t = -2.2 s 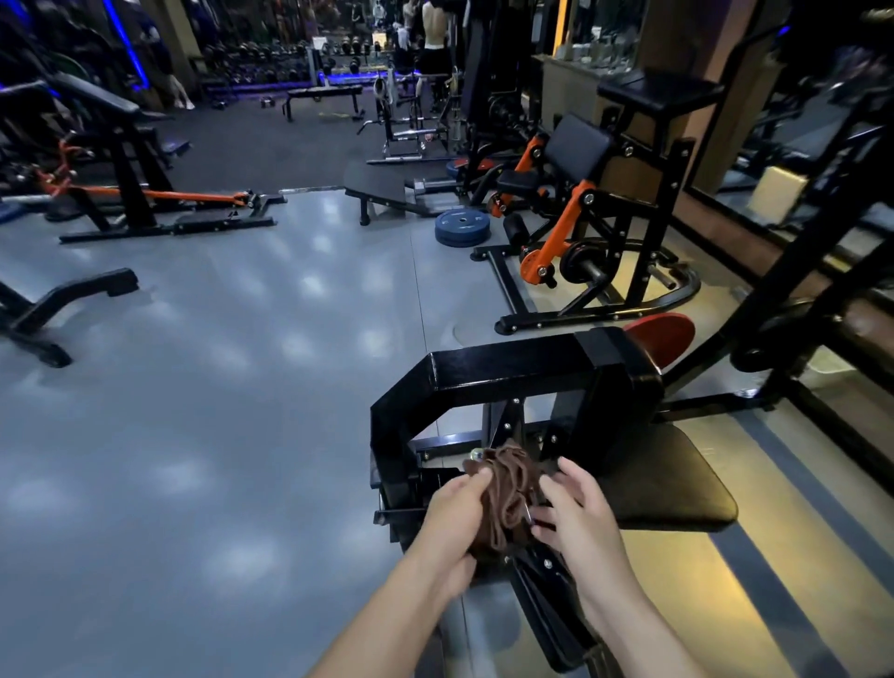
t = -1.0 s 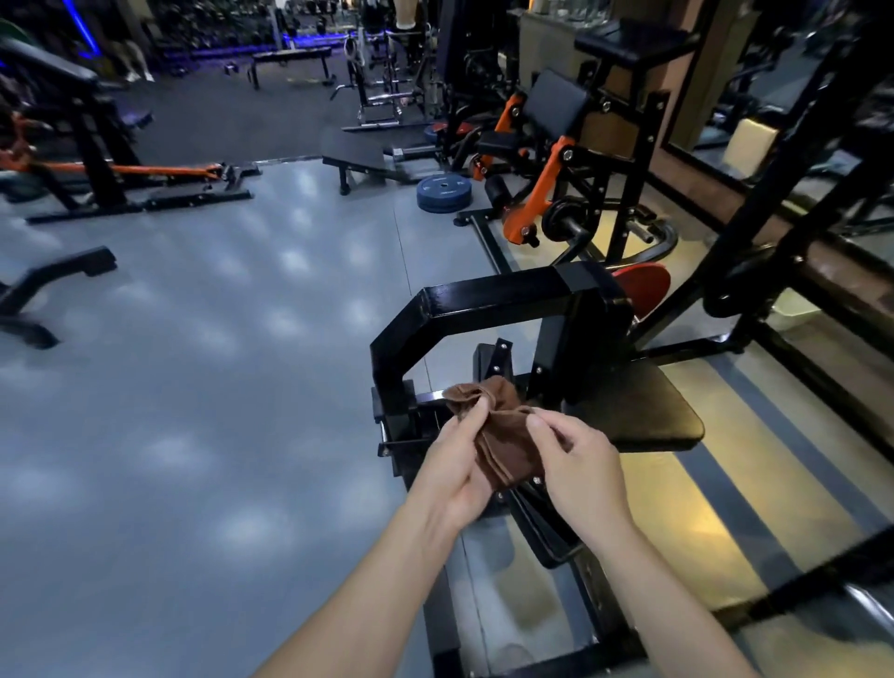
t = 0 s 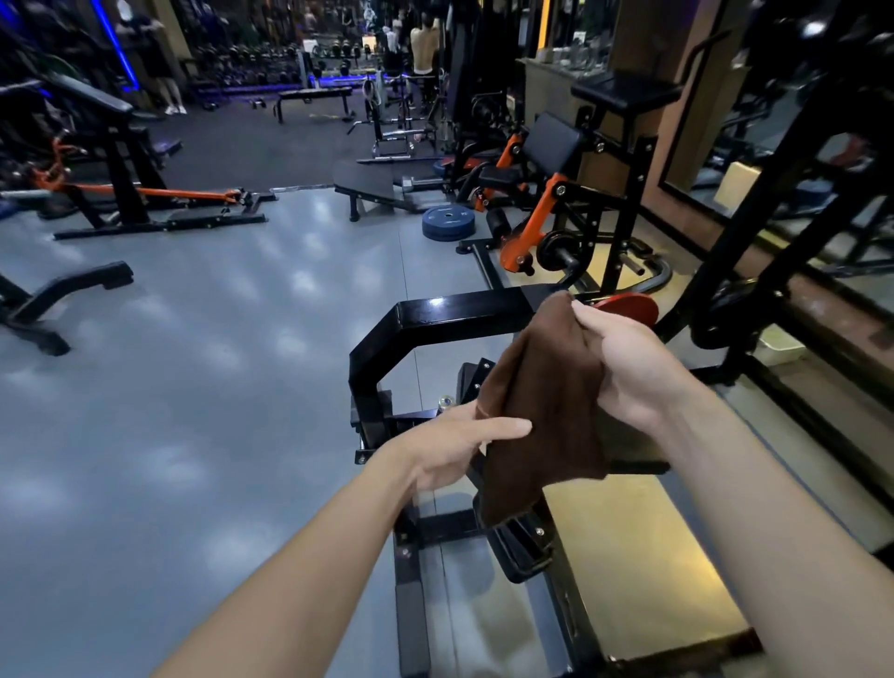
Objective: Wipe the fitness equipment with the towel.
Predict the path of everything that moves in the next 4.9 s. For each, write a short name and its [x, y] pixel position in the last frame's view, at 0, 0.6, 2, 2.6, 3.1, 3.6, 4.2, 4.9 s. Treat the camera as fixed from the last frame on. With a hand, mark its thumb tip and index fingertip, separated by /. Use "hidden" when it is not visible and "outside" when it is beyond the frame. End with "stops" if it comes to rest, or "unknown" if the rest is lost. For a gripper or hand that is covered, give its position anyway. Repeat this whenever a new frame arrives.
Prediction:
brown towel: [546, 405] [520, 439] [536, 427] [519, 472] [540, 462] [521, 507] [501, 506] [535, 508]
left hand: [529, 423]/[530, 401] [488, 385]/[500, 390] [489, 386]/[498, 402] [469, 443]/[493, 436] [506, 479]/[505, 473] [505, 511]/[510, 499] [505, 465]/[505, 483] [437, 468]/[429, 414]
right hand: [575, 304]/[538, 319] [569, 396]/[566, 391] [603, 375]/[591, 373] [551, 486]/[543, 420] [554, 465]/[595, 448] [531, 479]/[531, 481] [494, 488]/[500, 473] [531, 512]/[553, 508]

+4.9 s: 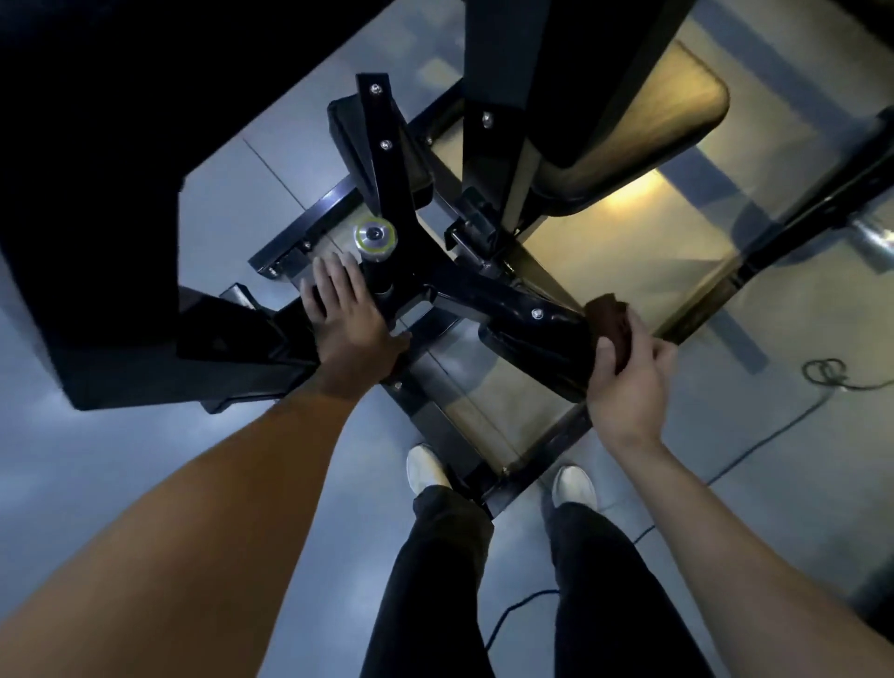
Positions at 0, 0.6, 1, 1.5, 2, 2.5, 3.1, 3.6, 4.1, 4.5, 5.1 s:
brown towel: [608, 328] [582, 323] [588, 334] [574, 324] [549, 324] [506, 314] [508, 319] [441, 290] [460, 288] [537, 312] [540, 321]
left hand: [410, 336]/[341, 260] [404, 321]/[342, 268] [403, 320]/[341, 264] [402, 317]/[340, 262] [401, 321]/[339, 266] [400, 320]/[339, 260] [399, 321]/[339, 260] [394, 322]/[338, 263] [398, 319]/[338, 260] stops
right hand: [609, 341]/[634, 312] [581, 342]/[582, 318] [599, 357]/[592, 330] [585, 343]/[573, 315] [557, 347]/[550, 317] [522, 338]/[511, 303] [525, 347]/[509, 313] [454, 312]/[446, 268] [474, 303]/[473, 262] [554, 337]/[546, 300] [532, 279]/[512, 289]

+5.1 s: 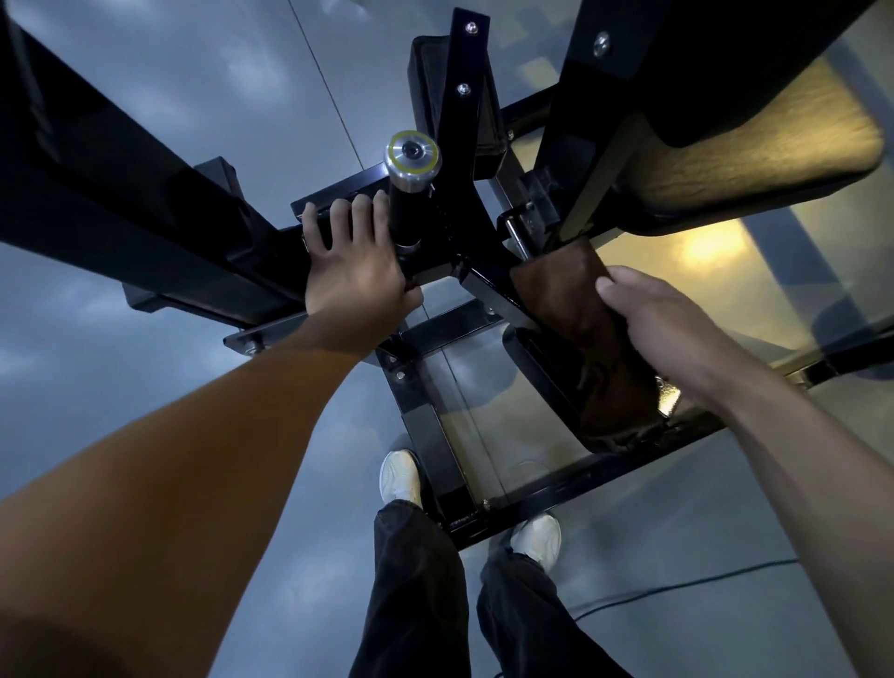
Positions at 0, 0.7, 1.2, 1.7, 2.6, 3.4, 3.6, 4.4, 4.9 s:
brown towel: [587, 335] [503, 247] [525, 275] [585, 320] [604, 332] [606, 331] [608, 326] [579, 313] [682, 458]
left hand: [418, 285]/[368, 199] [415, 289]/[368, 198] [414, 284]/[370, 199] [414, 288]/[369, 197] [417, 288]/[368, 198] [421, 290]/[367, 195] [427, 287]/[371, 191] [461, 321]/[411, 271] [541, 434]/[547, 440]
right hand: [593, 280]/[564, 285] [453, 216]/[490, 183] [510, 263]/[538, 241] [596, 331]/[619, 294] [622, 347]/[646, 314] [624, 342]/[642, 323] [620, 337]/[642, 323] [598, 332]/[611, 305] [733, 448]/[706, 431]

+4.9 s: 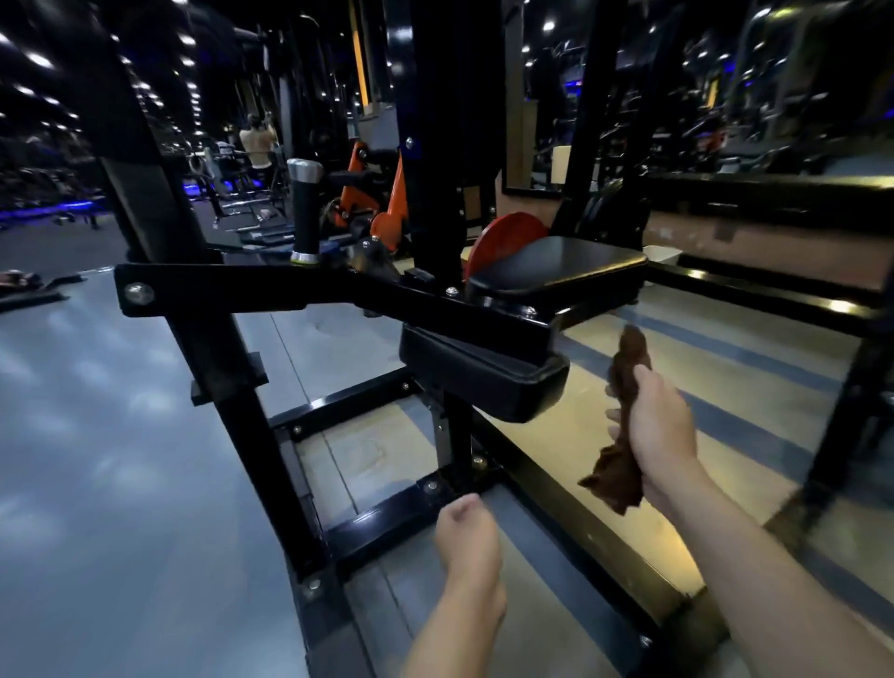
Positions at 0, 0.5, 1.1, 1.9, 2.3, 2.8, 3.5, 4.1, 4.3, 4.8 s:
brown towel: [620, 426] [614, 601] [609, 614] [611, 604] [579, 614] [585, 609] [569, 661] outside outside outside
left hand: [477, 506]/[486, 512] [535, 559]/[548, 557] [571, 557]/[579, 569] [541, 549]/[542, 568] [558, 544]/[562, 561] [551, 548]/[557, 553] [537, 555]/[545, 587] outside outside outside
right hand: [641, 368]/[616, 376] [648, 531]/[583, 532] [633, 542]/[582, 555] [626, 542]/[602, 545] [592, 552]/[566, 556] [587, 561]/[569, 563] [543, 589]/[524, 612] [479, 675]/[477, 675] outside/[474, 660] outside

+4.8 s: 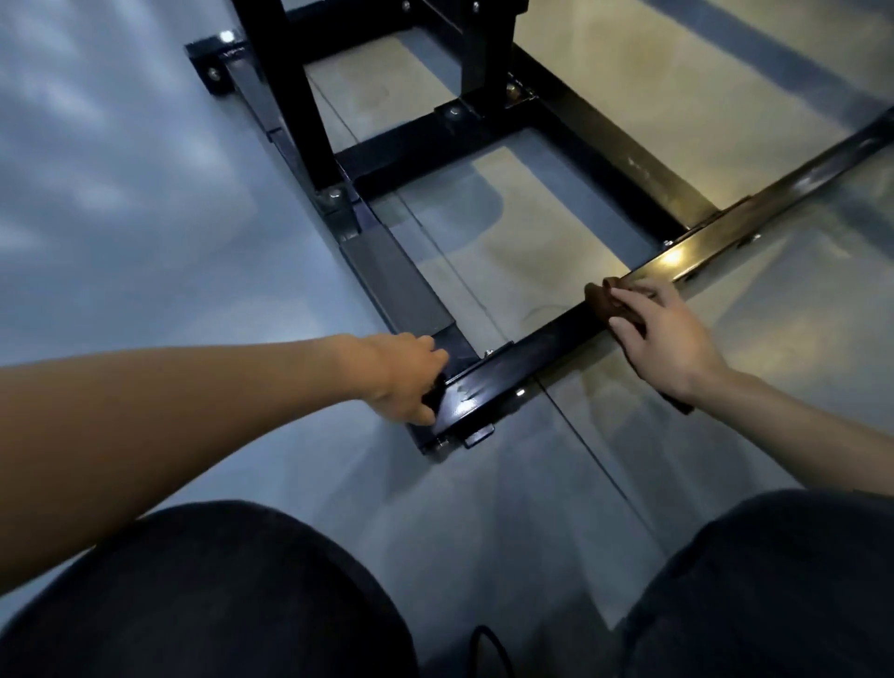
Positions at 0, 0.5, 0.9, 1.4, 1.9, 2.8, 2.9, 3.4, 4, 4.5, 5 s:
brown towel: [619, 315] [496, 383] [549, 347] [615, 325] [491, 378] [465, 404] [532, 362] [465, 412] [530, 359] [648, 329] [546, 359]
left hand: [432, 420]/[432, 366] [402, 427]/[452, 342] [404, 429]/[450, 338] [405, 430]/[449, 336] [404, 429]/[448, 337] [390, 368]/[455, 340] [394, 367]/[453, 339] [419, 387]/[450, 342] [442, 388]/[461, 348] [461, 429]/[474, 355] [466, 428]/[473, 360]
right hand: [613, 320]/[616, 292] [506, 419]/[484, 381] [538, 373]/[532, 336] [611, 342]/[606, 311] [507, 412]/[480, 377] [492, 448]/[460, 409] [549, 397]/[523, 358] [477, 444]/[450, 411] [529, 386]/[514, 353] [631, 316]/[603, 303] [573, 383]/[538, 354]

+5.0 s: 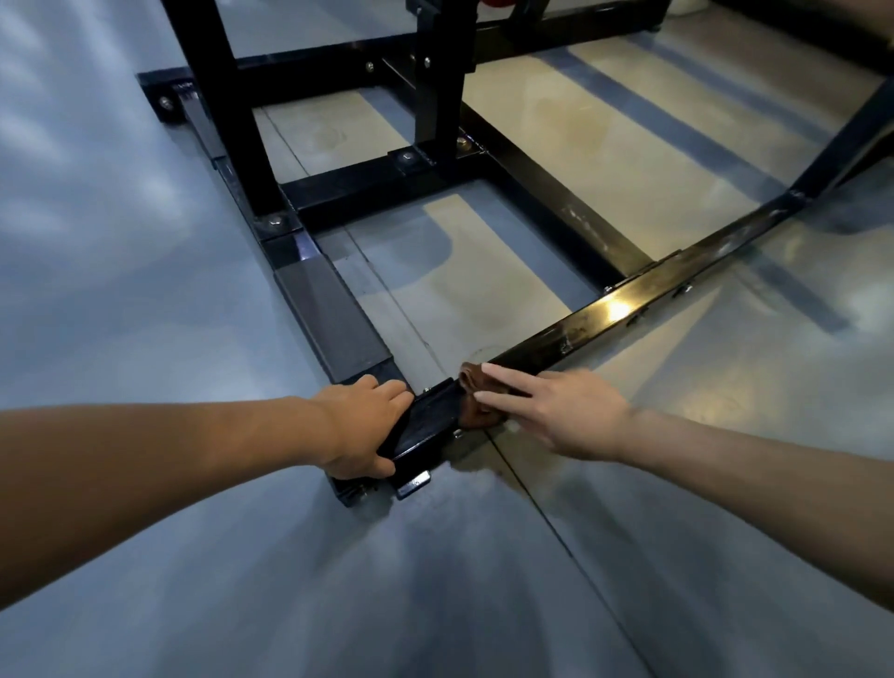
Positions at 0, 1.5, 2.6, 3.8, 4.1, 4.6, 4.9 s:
brown towel: [485, 396] [504, 380] [556, 364] [542, 370] [523, 385] [474, 446] [495, 426]
left hand: [394, 473]/[409, 396] [366, 424]/[379, 421] [365, 428]/[381, 418] [350, 427]/[378, 399] [358, 426]/[385, 388] [395, 466]/[446, 355] [419, 440]/[417, 404]
right hand: [512, 422]/[476, 391] [518, 394]/[490, 366] [552, 353]/[536, 331] [546, 376]/[519, 346] [520, 384]/[505, 352] [449, 410]/[439, 414] [467, 366]/[434, 410]

